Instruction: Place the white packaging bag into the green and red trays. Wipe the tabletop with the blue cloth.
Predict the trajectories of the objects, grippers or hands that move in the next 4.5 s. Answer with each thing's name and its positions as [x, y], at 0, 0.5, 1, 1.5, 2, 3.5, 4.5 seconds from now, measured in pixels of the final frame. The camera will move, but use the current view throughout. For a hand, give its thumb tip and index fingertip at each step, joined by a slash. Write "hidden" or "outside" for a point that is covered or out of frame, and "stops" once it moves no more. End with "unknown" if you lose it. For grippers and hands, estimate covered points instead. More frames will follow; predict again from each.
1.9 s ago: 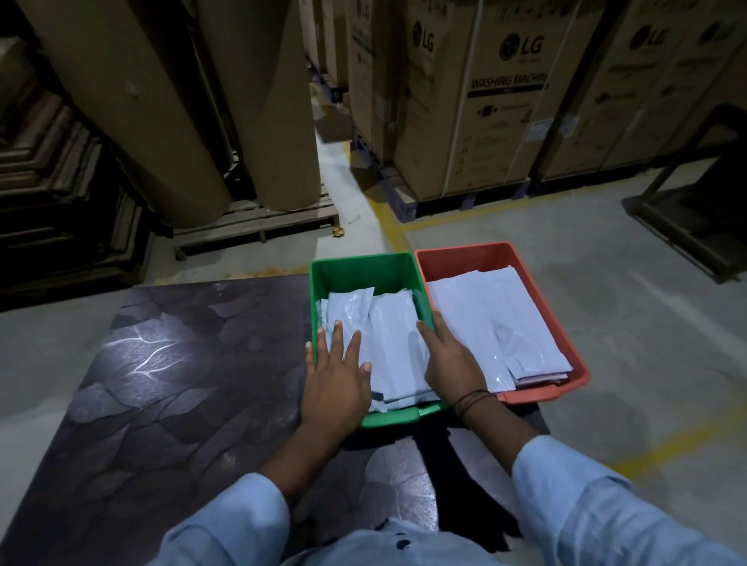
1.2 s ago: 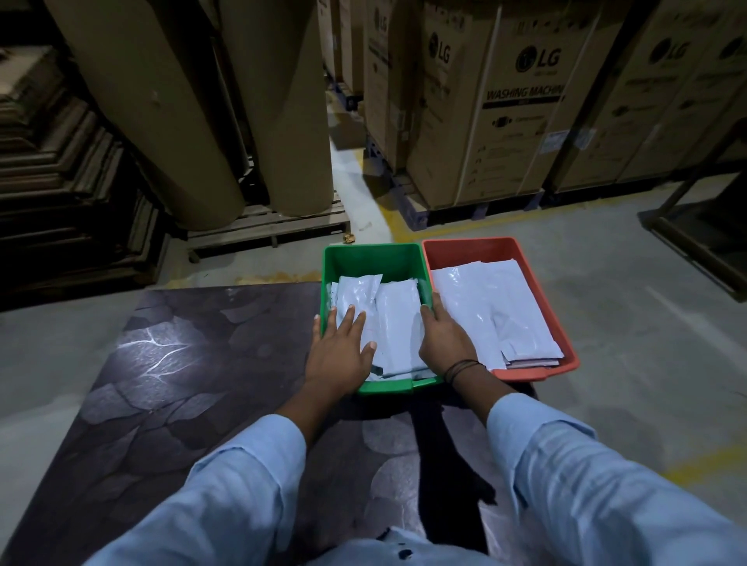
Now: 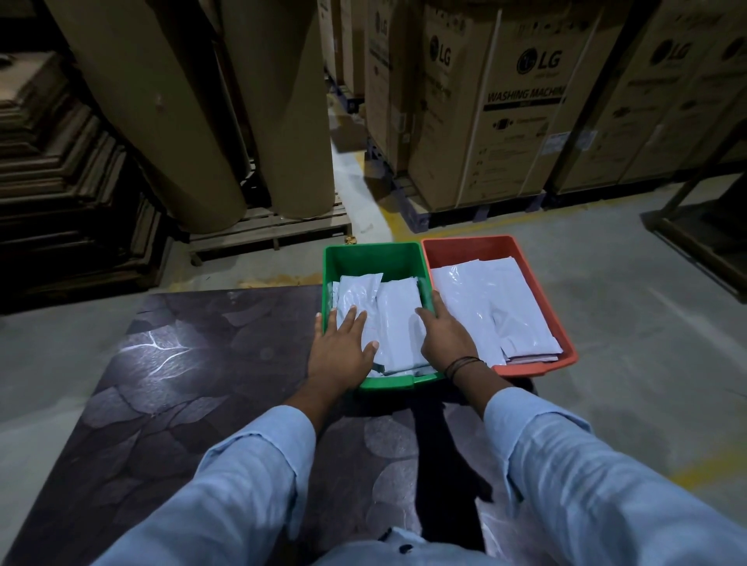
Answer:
green plastic tray: [378, 314] [378, 314] [377, 314] [379, 314] [378, 314] [345, 325] [345, 325]
left hand: [374, 339]/[362, 308] [374, 339]/[362, 309] [371, 335]/[359, 306] [356, 344]/[346, 316] [356, 348]/[349, 315] outside outside
right hand: [435, 336]/[420, 309] [433, 336]/[422, 311] [436, 347]/[435, 318] [453, 381]/[440, 359] [449, 383]/[442, 358] outside outside

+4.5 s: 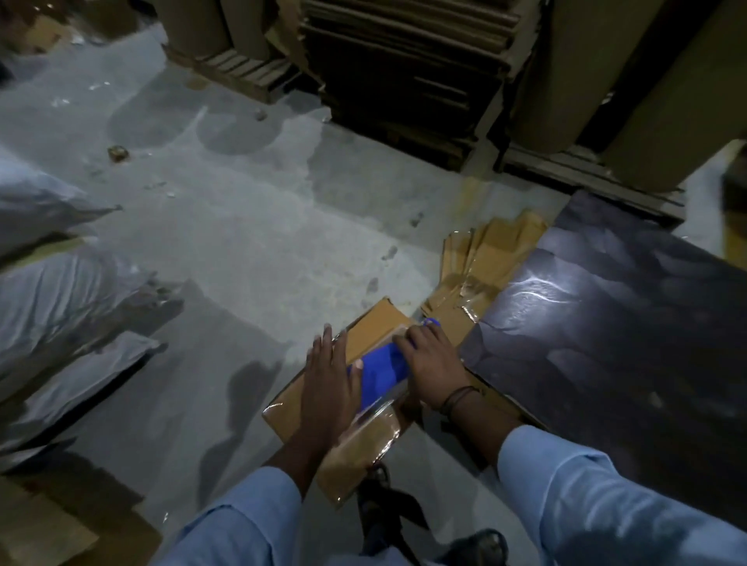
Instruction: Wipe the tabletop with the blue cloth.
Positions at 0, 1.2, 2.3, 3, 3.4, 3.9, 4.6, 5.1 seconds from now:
blue cloth: [385, 368] [618, 387] [622, 401] [639, 373] [654, 379] [622, 332] [628, 335] [617, 378]
left hand: [361, 357]/[347, 329] [537, 339]/[539, 307] [533, 335]/[538, 306] [532, 334]/[538, 305] [534, 334]/[538, 304] [533, 335]/[539, 304] [532, 335]/[539, 305] [543, 328]/[546, 299]
right hand: [417, 368]/[406, 340] [560, 377]/[577, 343] [570, 390]/[582, 357] [586, 353]/[611, 334] [613, 352]/[641, 339] [586, 309]/[606, 294] [590, 320]/[609, 302] [577, 361]/[601, 340]

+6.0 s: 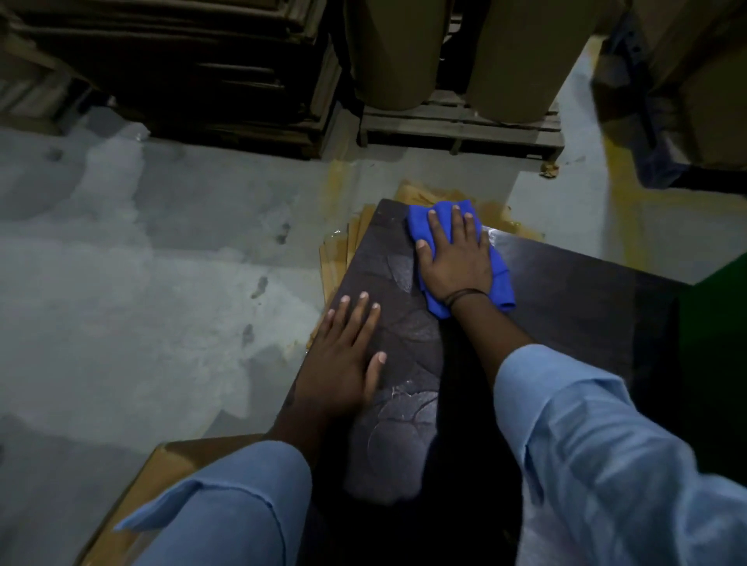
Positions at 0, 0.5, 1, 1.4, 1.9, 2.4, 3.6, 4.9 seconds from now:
blue cloth: [459, 257] [439, 239] [495, 288] [520, 347] [481, 399] [605, 378] [623, 385] [587, 420]
left hand: [379, 352]/[373, 306] [379, 351]/[371, 305] [379, 351]/[372, 304] [379, 353]/[372, 307] [379, 354]/[373, 308] [508, 352]/[496, 305] [514, 349]/[505, 301] [513, 353]/[501, 305]
right hand: [419, 244]/[431, 216] [406, 227]/[418, 199] [455, 270]/[475, 242] [482, 319]/[500, 285] [440, 377]/[458, 335] [571, 343]/[597, 315] [590, 346]/[630, 325] [544, 392]/[575, 356]

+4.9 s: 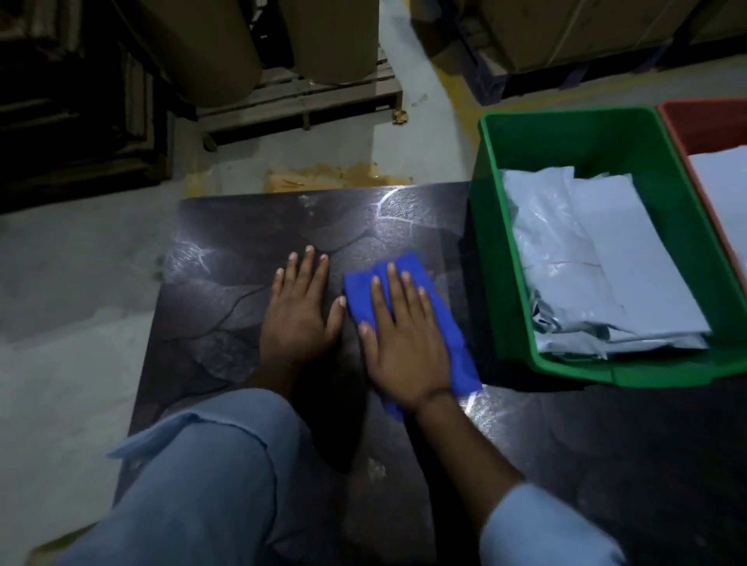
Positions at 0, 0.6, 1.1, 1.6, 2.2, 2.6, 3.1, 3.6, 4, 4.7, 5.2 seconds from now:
blue cloth: [411, 333] [443, 462] [478, 492] [493, 542] [511, 521] [420, 550] [682, 547] outside [694, 512] outside outside
left hand: [339, 300]/[320, 261] [347, 495]/[334, 441] [340, 521]/[333, 467] [338, 520]/[331, 467] [339, 523]/[331, 466] [340, 525]/[331, 467] [430, 516]/[399, 450] [564, 502]/[538, 443] stops
right hand: [368, 325]/[386, 281] [394, 447]/[417, 394] [422, 465]/[444, 412] [439, 519]/[453, 462] [459, 493]/[484, 440] [367, 532]/[384, 471] [639, 508]/[663, 462] [693, 470]/[704, 420] [645, 504]/[637, 447] [734, 456]/outside outside

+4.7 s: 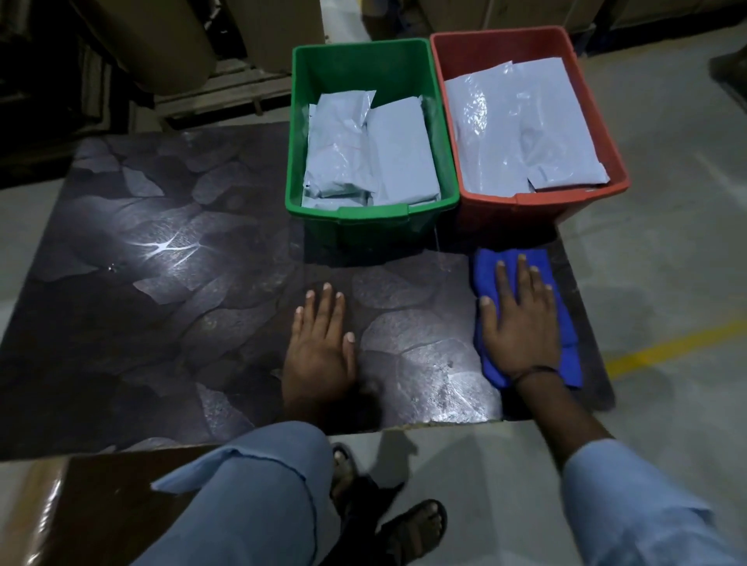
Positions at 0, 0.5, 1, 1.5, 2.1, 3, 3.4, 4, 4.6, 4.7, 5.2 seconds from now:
blue cloth: [525, 317] [531, 317] [530, 352] [536, 349] [560, 352] [575, 343] [460, 346] [373, 353] [265, 356] [273, 379] [258, 342]
left hand: [345, 337]/[335, 299] [346, 336]/[335, 299] [345, 336]/[335, 299] [345, 337]/[335, 300] [344, 338]/[335, 300] [344, 337]/[333, 299] [345, 338]/[335, 299] [300, 350]/[299, 314] [173, 331]/[168, 290] stops
right hand: [482, 301]/[503, 269] [499, 299]/[519, 268] [501, 331]/[520, 298] [503, 329]/[528, 296] [526, 327]/[558, 301] [532, 328]/[548, 293] [432, 337]/[438, 295] [337, 354]/[343, 311] [236, 355]/[244, 312] [242, 373]/[249, 329] [223, 344]/[236, 301]

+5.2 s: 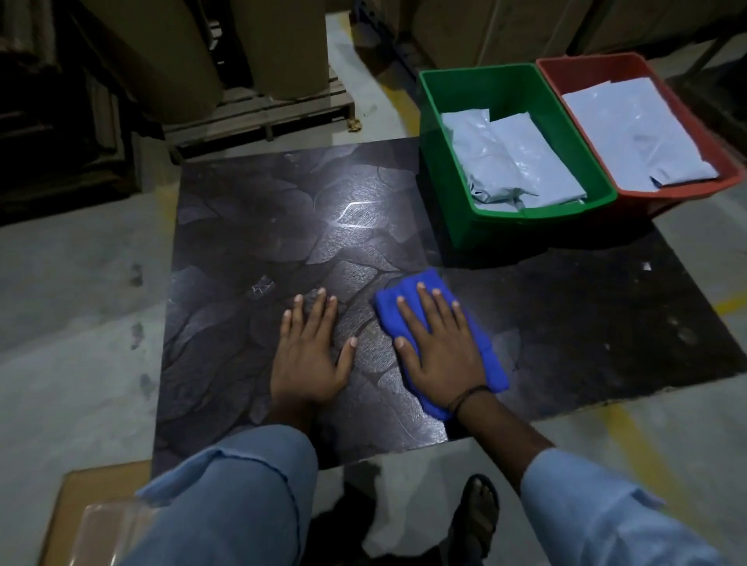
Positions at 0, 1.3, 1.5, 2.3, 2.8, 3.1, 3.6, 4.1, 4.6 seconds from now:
blue cloth: [440, 342] [367, 181] [359, 166] [394, 408] [341, 295] [330, 204] [295, 196] [326, 344] [303, 367]
left hand: [350, 340]/[329, 301] [331, 264]/[310, 230] [330, 265]/[309, 230] [318, 280]/[298, 252] [268, 279]/[245, 250] [268, 281]/[244, 247] [267, 279]/[244, 246] [250, 303]/[237, 273] [225, 298]/[206, 268]
right hand: [403, 348]/[408, 306] [340, 176]/[350, 153] [331, 161]/[341, 139] [356, 405]/[366, 358] [305, 287]/[316, 251] [299, 202]/[310, 175] [267, 198]/[270, 173] [289, 342]/[298, 299] [264, 359]/[278, 315]

